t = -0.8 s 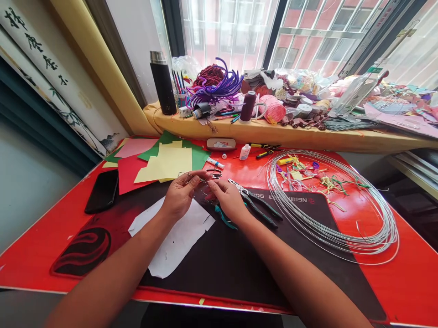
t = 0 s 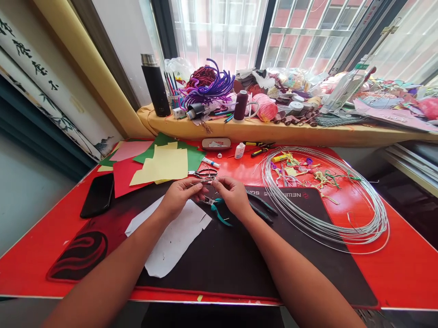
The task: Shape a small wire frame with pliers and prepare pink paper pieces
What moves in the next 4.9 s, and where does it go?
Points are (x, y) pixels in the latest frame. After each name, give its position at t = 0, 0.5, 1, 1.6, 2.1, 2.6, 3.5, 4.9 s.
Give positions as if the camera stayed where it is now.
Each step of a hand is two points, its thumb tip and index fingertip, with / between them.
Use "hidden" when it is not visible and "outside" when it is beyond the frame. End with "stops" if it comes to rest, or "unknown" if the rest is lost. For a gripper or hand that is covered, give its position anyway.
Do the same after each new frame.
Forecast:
small silver wire frame: (208, 185) (207, 184) (209, 192) (209, 198) (210, 197) (210, 195) (208, 192) (199, 196)
left hand: (205, 184)/(208, 181) (201, 179)/(207, 179) (204, 185)/(212, 184) (211, 195)/(214, 191) (213, 195)/(215, 192) (210, 189)/(212, 187) (213, 196)/(215, 184) (202, 181)/(203, 183)
right hand: (214, 181)/(212, 185) (213, 181)/(213, 188) (224, 174)/(224, 182) (223, 173)/(223, 183) (223, 174)/(223, 183) (222, 174)/(220, 182) (209, 187)/(208, 193) (202, 195)/(200, 201)

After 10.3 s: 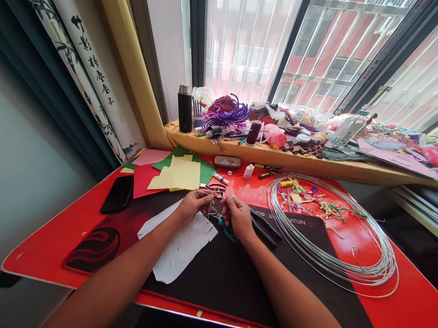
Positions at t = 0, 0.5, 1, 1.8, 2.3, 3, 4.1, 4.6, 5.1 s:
left hand: (216, 196)/(216, 196) (219, 202)/(218, 197) (218, 201)/(217, 197) (221, 203)/(219, 200) (214, 195)/(213, 192) (215, 194)/(213, 191) (215, 191)/(211, 190) (215, 192)/(212, 190) (207, 186)/(202, 195)
right hand: (227, 195)/(222, 204) (228, 194)/(225, 206) (228, 195)/(223, 206) (229, 195)/(226, 208) (223, 198)/(216, 205) (207, 213)/(211, 216) (206, 212)/(211, 215) (209, 209)/(210, 214) (208, 211)/(214, 217)

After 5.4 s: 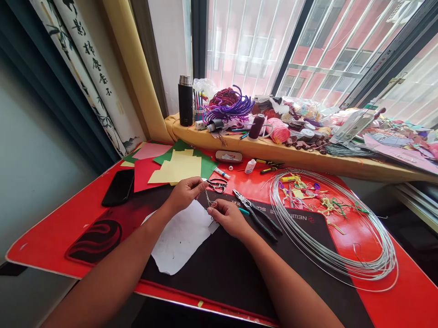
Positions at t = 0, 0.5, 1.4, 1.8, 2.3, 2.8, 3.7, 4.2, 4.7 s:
left hand: (209, 183)/(201, 194) (214, 190)/(206, 200) (211, 188)/(200, 197) (211, 188)/(200, 196) (208, 188)/(198, 196) (211, 181)/(203, 190) (218, 194)/(217, 194) (212, 186)/(212, 188) (215, 190)/(216, 190)
right hand: (207, 208)/(212, 215) (207, 207)/(213, 217) (208, 207)/(212, 215) (208, 208)/(209, 214) (208, 207)/(208, 213) (210, 204)/(212, 212) (213, 200)/(213, 207) (216, 196)/(211, 205) (217, 195)/(213, 204)

